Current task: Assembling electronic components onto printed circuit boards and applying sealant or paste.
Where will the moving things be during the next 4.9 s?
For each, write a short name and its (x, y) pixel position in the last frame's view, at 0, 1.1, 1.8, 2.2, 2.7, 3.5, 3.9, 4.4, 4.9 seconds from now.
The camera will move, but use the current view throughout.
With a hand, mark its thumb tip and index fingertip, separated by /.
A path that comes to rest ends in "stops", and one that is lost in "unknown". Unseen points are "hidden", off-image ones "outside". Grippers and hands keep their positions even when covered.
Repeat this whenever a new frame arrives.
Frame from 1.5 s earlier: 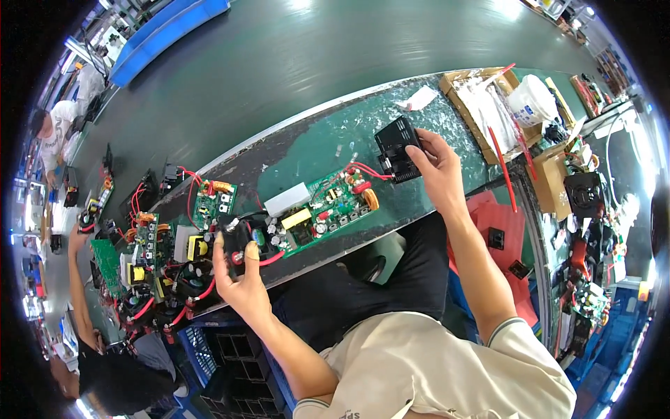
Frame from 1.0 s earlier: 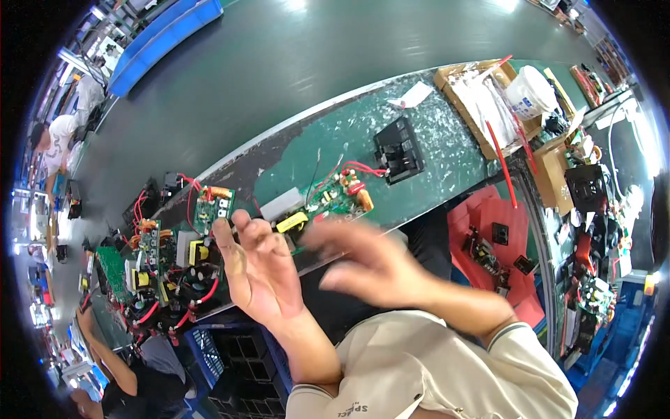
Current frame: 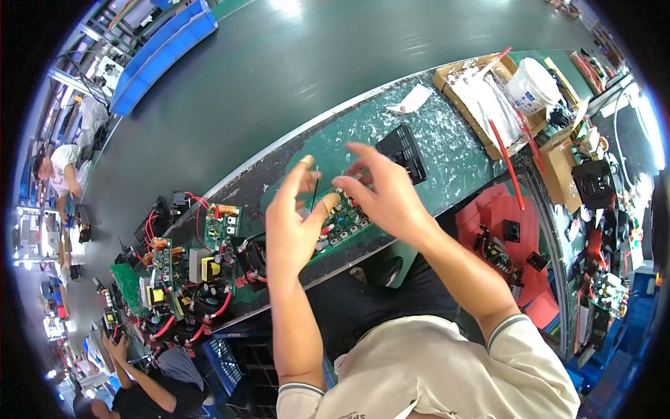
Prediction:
green circuit board with heatsink and wired terminal end: (327, 222) (345, 217) (302, 232) stops
black vented socket panel: (404, 153) (398, 156) (396, 170) (378, 171) (366, 177) (385, 177) (384, 178) (370, 180) (373, 177)
left hand: (334, 198)/(309, 159) (336, 207)/(332, 194) (362, 210)/(366, 197) (360, 210)/(364, 197) (354, 213)/(357, 203) (358, 221)/(368, 208) (355, 215)/(361, 204) stops
right hand: (346, 176)/(348, 153) (394, 182)/(400, 159) (395, 187)/(394, 185) (380, 199)/(375, 191) (378, 204)/(376, 178) (379, 217)/(378, 221) (399, 211)/(403, 203) (380, 207)/(378, 187) (381, 207)/(380, 186)

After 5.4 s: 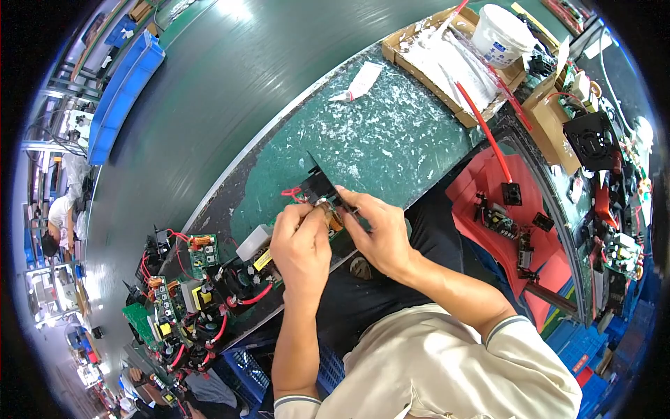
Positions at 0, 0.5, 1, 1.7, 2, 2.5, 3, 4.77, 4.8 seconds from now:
green circuit board with heatsink and wired terminal end: (264, 253) (278, 250) (278, 250) (278, 250) (278, 250) (289, 242) (281, 242) (297, 257) (299, 258)
black vented socket panel: (322, 184) (327, 171) (328, 176) (337, 180) (337, 180) (337, 180) (337, 180) (374, 214) (377, 215)
long red paste applicator stick: (486, 130) (486, 130) (486, 130) (486, 130) (486, 130) (524, 126) (510, 106) (503, 99) (504, 101)
left hand: (321, 220)/(322, 207) (252, 236)/(242, 219) (358, 318)/(373, 307) (269, 304)/(254, 296) (276, 284)/(214, 292) (259, 271)/(216, 280) (255, 281)/(220, 286) (267, 315)/(252, 317) (268, 316)/(252, 317)
right hand: (346, 211)/(340, 190) (351, 195)/(359, 186) (355, 197)/(358, 188) (379, 198)/(391, 200) (500, 137)/(495, 128) (492, 104)/(493, 97) (499, 92)/(498, 88) stops

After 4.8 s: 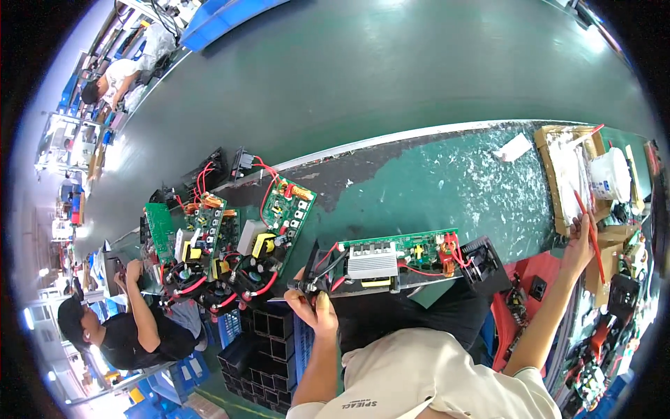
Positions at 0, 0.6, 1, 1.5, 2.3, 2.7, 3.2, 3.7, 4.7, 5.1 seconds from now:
green circuit board with heatsink and wired terminal end: (390, 260) (392, 252) (390, 254) (385, 240) (390, 243) (390, 244) (390, 241) (393, 243) (390, 251) (388, 252)
black vented socket panel: (485, 266) (482, 266) (478, 261) (479, 236) stops
long red paste applicator stick: (591, 233) (597, 250) (593, 252) (610, 262) (614, 245) (605, 252) (615, 250) (614, 294) (441, 403) (404, 398)
left hand: (321, 293)/(302, 285) (324, 279)/(306, 278) (324, 286)/(307, 285) (301, 247)/(282, 240) (303, 246)/(273, 233) (306, 245)/(277, 231) (306, 245)/(281, 230) (322, 241)/(282, 229) (338, 234)/(285, 219) (338, 236)/(288, 219)
right hand: (587, 219)/(588, 211) (588, 219)/(588, 209) (587, 221)/(587, 212) (583, 224)/(581, 219) (586, 204)/(582, 205) (572, 212)/(575, 205) (581, 210)/(582, 206) (609, 223)/(606, 211) (467, 301)/(465, 299) (447, 300)/(442, 297)

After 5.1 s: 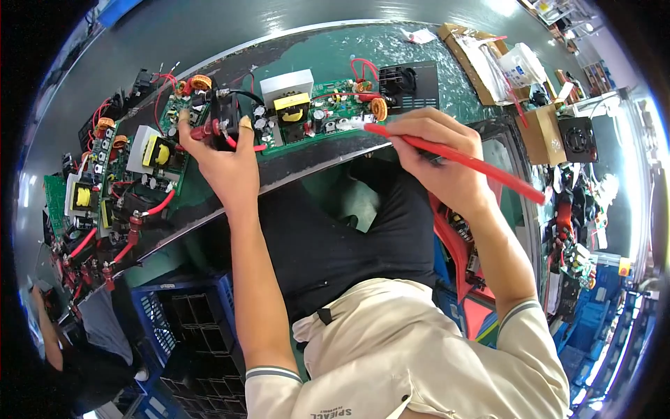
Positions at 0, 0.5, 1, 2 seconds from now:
long red paste applicator stick: (455, 156) (483, 117) (486, 129) (569, 130)
left hand: (245, 120)/(186, 110) (248, 120)/(189, 108) (245, 118)/(188, 109) (235, 126)/(170, 113)
right hand: (402, 139)/(395, 127) (429, 106)/(423, 95) (423, 129)/(418, 116) (534, 96)/(538, 87)

